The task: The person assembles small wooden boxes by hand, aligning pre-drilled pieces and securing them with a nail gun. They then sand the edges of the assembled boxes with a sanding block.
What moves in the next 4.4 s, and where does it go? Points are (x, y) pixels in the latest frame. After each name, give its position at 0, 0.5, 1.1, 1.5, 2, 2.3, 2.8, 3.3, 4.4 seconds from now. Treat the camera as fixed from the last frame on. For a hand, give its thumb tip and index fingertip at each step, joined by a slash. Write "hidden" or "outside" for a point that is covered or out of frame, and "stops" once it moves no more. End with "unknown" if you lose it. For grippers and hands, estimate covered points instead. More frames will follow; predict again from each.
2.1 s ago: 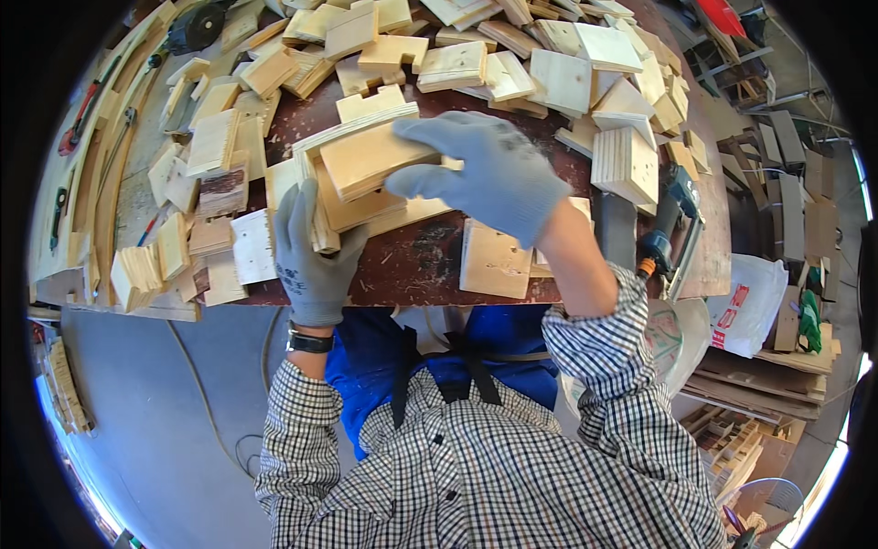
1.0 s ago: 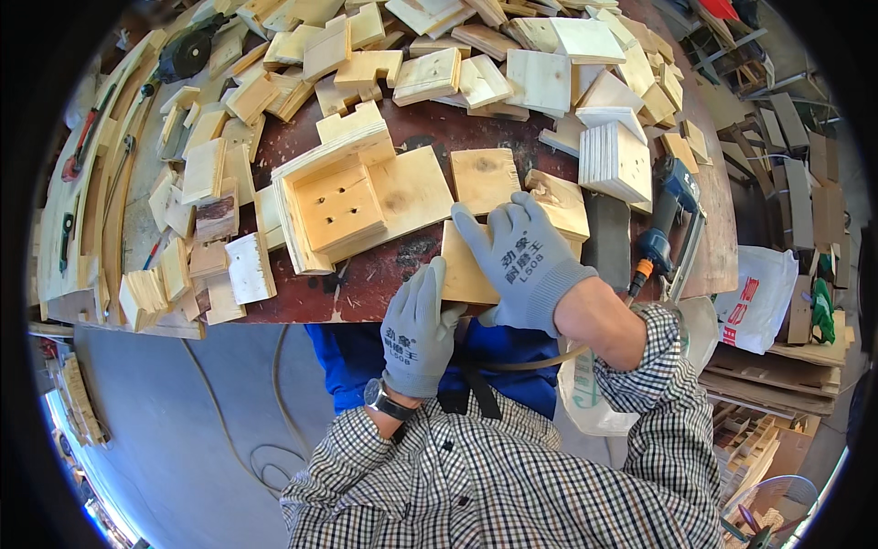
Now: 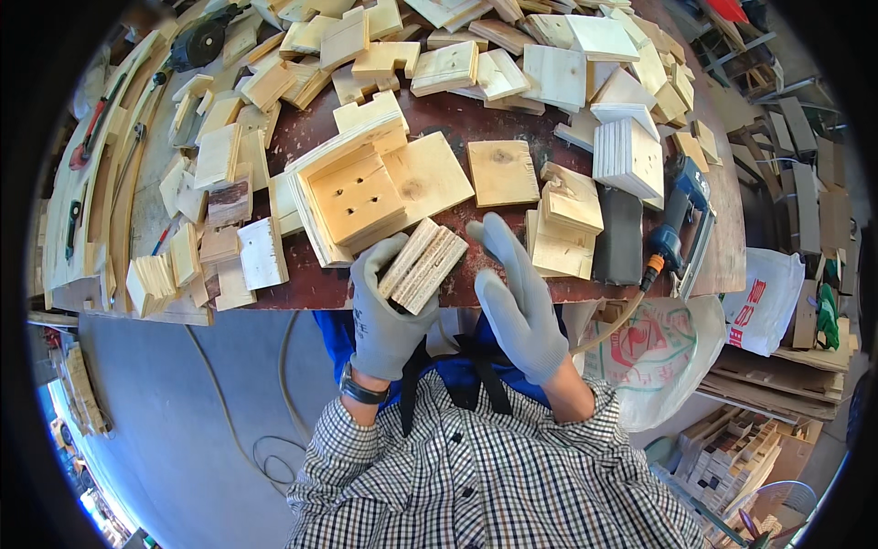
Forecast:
square wood block with a knot and an orange-brown back: (502, 173) (502, 173) (502, 173) (502, 173) (502, 173) (502, 173) (505, 166) (355, 188) (353, 191)
thick square layered plywood block: (423, 265) (420, 272) (417, 282) (461, 285) (481, 274) (492, 269) stops
left hand: (431, 285)/(392, 242) (444, 291)/(405, 250) (440, 306)/(397, 275) (478, 304)/(460, 299) (465, 308)/(463, 295) (328, 279)/(285, 246) (366, 236)/(340, 208) (364, 235)/(299, 207) (351, 240)/(298, 211)
right hand: (474, 289)/(493, 222) (440, 233)/(438, 217) (448, 288)/(459, 219) (474, 334)/(485, 230) (495, 313)/(481, 217) (503, 289)/(488, 197) (528, 200)/(513, 145) (399, 215)/(355, 166) (402, 222)/(399, 211)

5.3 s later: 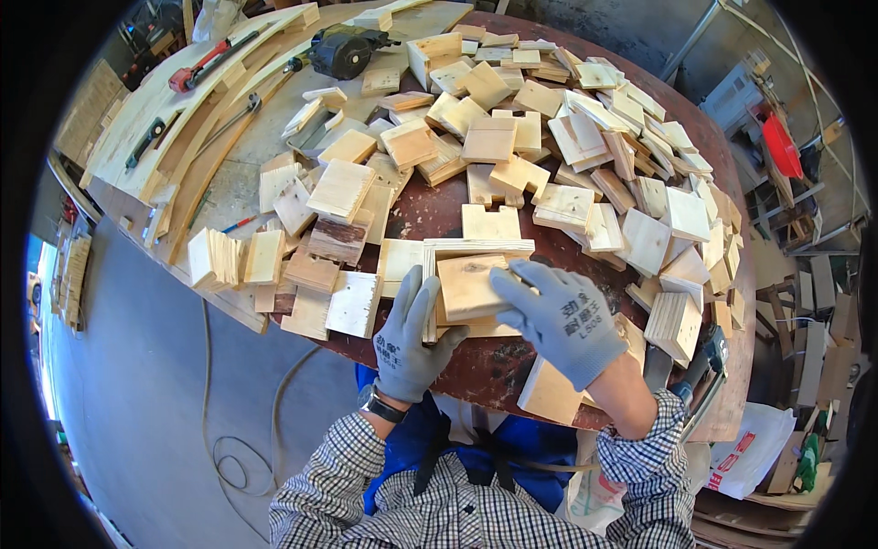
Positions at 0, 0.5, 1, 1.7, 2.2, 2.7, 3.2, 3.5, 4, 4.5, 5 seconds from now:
square wood block with a knot and an orange-brown back: (475, 287) (483, 277) (472, 294) (466, 283) (488, 296) (578, 301) stops
pale rectangular wood block: (340, 189) (340, 189) (340, 189) (340, 189) (340, 189) (340, 189) (339, 196) (326, 218) (335, 215) stops
wood block with dark drilled holes: hidden hidden hidden hidden hidden hidden hidden hidden (406, 187) (534, 251) (415, 212)
two-tone tan and cream wood block: (409, 143) (409, 143) (409, 143) (409, 143) (409, 143) (409, 143) (409, 143) (409, 143) (409, 143) (409, 143) (423, 132)
left hand: (465, 329)/(430, 275) (470, 328)/(421, 273) (469, 333)/(421, 274) (464, 324)/(419, 277) (472, 328)/(425, 275) (477, 330)/(427, 277) (484, 338)/(440, 281) (484, 341)/(444, 285) (483, 345)/(444, 287) (475, 332)/(428, 278) (481, 336)/(439, 283)
right hand: (504, 317)/(499, 275) (520, 273)/(510, 287) (502, 307)/(518, 322) (477, 298)/(510, 281) (512, 313)/(529, 289) (596, 286)/(595, 272) (377, 186)/(334, 172) (385, 211)/(329, 199) (426, 197)/(389, 163) (517, 294)/(541, 213) (401, 181)/(435, 152)

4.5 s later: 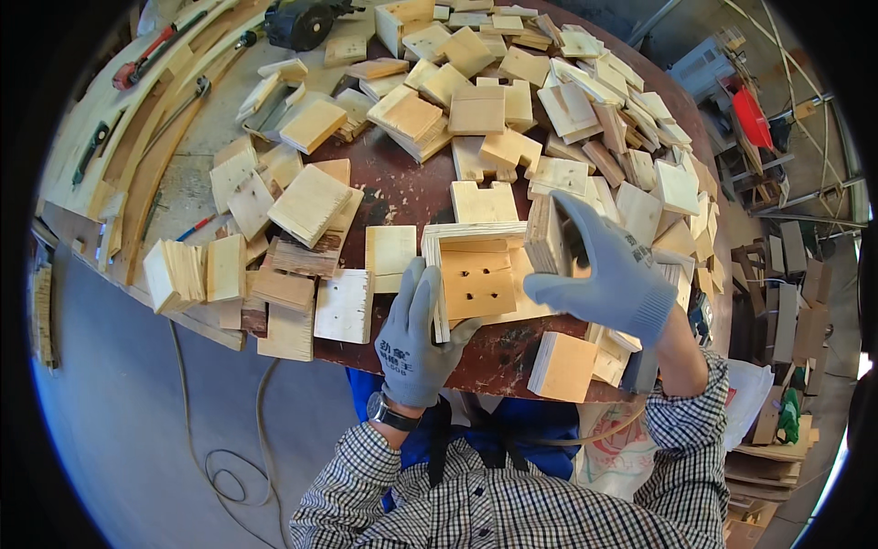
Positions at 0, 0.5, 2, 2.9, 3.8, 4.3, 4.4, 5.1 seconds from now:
wood block with dark drilled holes: (547, 236) (403, 195) stops
whitish wood block with dark marks: hidden hidden hidden (518, 274) (462, 265) (470, 261) (468, 261) (488, 154)
two-tone tan and cream wood block: (405, 113) (407, 104) (395, 81) stops
left hand: (479, 321)/(428, 270) (485, 324)/(439, 273) (485, 327)/(440, 274) (475, 317)/(426, 268) (467, 310)/(430, 270) (470, 305)/(431, 266) (468, 303)/(428, 265) (393, 352)/(309, 321)
right hand: (535, 284)/(550, 194) (383, 159)/(415, 126) (441, 149)/(419, 93) (567, 281)/(554, 244) (487, 300)/(498, 250) (486, 305)/(515, 229) (482, 302)/(504, 225) (520, 176)/(517, 151)

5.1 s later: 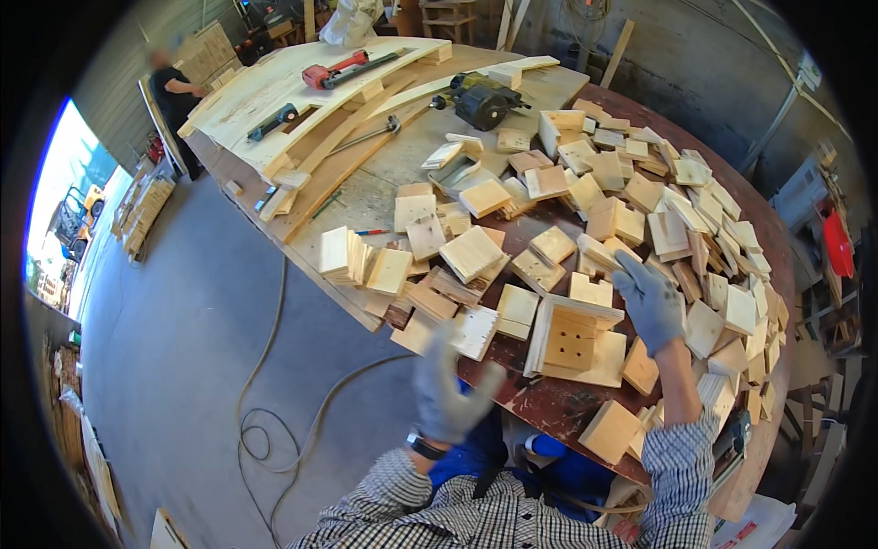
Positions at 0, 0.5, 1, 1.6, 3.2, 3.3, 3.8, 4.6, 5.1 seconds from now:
whitish wood block with dark marks: (599, 253) (571, 242) stops
stack of thin plywood squares: (343, 255) (343, 255) (363, 262) (341, 255) (559, 418) (550, 414) (273, 233) (352, 238) (374, 237)
left hand: (495, 369)/(449, 324) (328, 228)/(327, 241) (365, 244)/(357, 239) (349, 265)/(324, 219) (467, 404)/(457, 347) (430, 391)/(411, 322) (216, 223)/(256, 188) (254, 231)/(326, 163) (269, 227)/(335, 162)
right hand: (617, 274)/(620, 255) (609, 290)/(620, 252) (645, 441)/(668, 398) (639, 457)/(655, 422) (512, 373)/(518, 296) (527, 366)/(518, 297) (607, 392)/(536, 351) stops

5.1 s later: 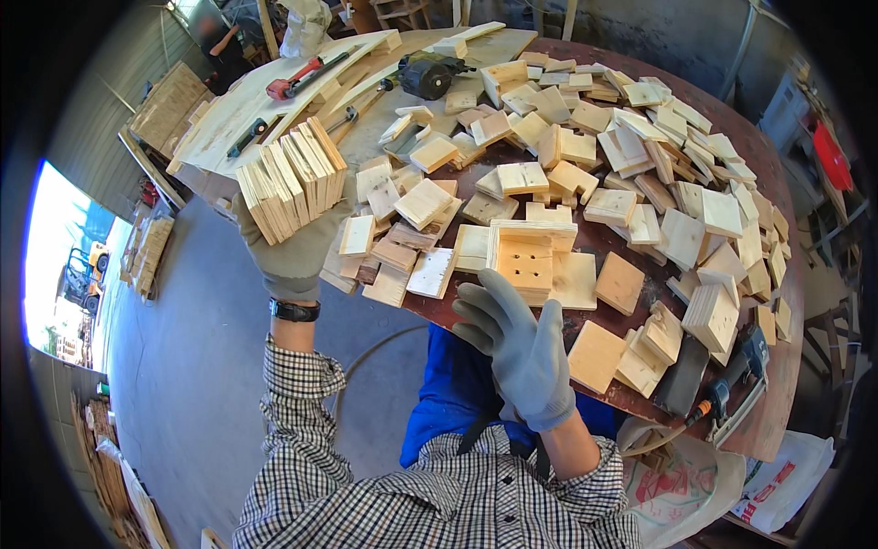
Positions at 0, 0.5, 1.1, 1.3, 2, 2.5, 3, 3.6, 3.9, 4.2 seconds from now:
stack of thin plywood squares: (291, 181) (281, 183) (272, 188) (273, 193) (263, 203) (271, 217) (285, 221) (338, 181) (330, 182) (330, 181)
left hand: (235, 204)/(278, 146) (230, 205)/(267, 152) (220, 210)/(256, 162) (225, 210)/(262, 169) (224, 216)/(259, 177) (231, 227)/(262, 195) (286, 211)/(289, 205) (346, 189)/(315, 162) (338, 193)/(311, 167) (321, 187)/(294, 162)
right hand: (555, 297)/(483, 276) (552, 298)/(480, 277) (550, 298)/(476, 279) (544, 297)/(474, 279) (539, 299)/(468, 284) (539, 301)/(466, 286) (537, 310)/(464, 301) (525, 318)/(458, 332) (535, 316)/(464, 329) (566, 333)/(481, 337)

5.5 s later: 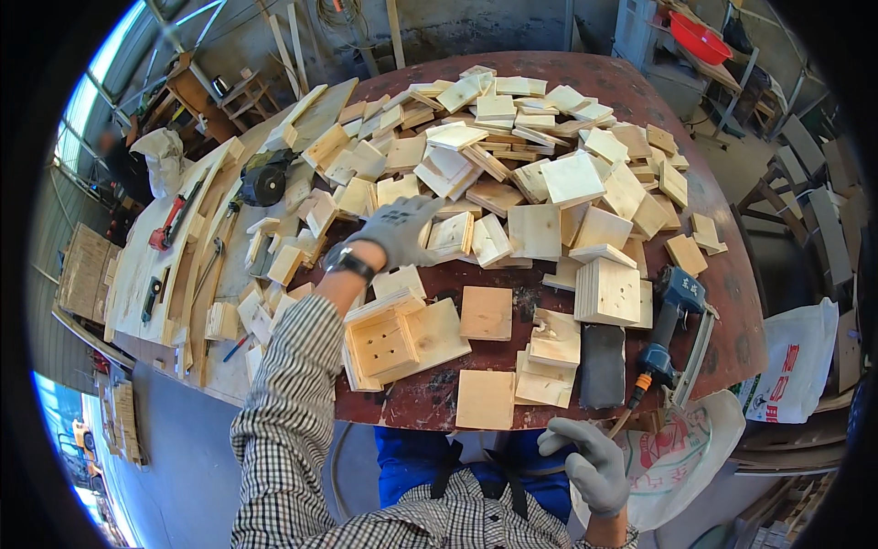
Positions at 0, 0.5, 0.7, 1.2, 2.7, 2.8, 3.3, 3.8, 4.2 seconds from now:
left hand: (433, 250)/(433, 200) (464, 206)/(480, 185) (470, 203)/(485, 182) (471, 198)/(492, 179) (403, 371)/(352, 346) (405, 371)/(358, 346) (399, 370)/(367, 350) (397, 370)/(360, 347) (397, 369)/(351, 346)
right hand: (567, 466)/(555, 420) (565, 469)/(554, 422) (555, 465)/(542, 420) (531, 464)/(519, 423) (402, 317)/(414, 301) (401, 320)/(415, 300) (397, 328)/(410, 310) (420, 335)/(423, 307) (419, 355)/(436, 330)

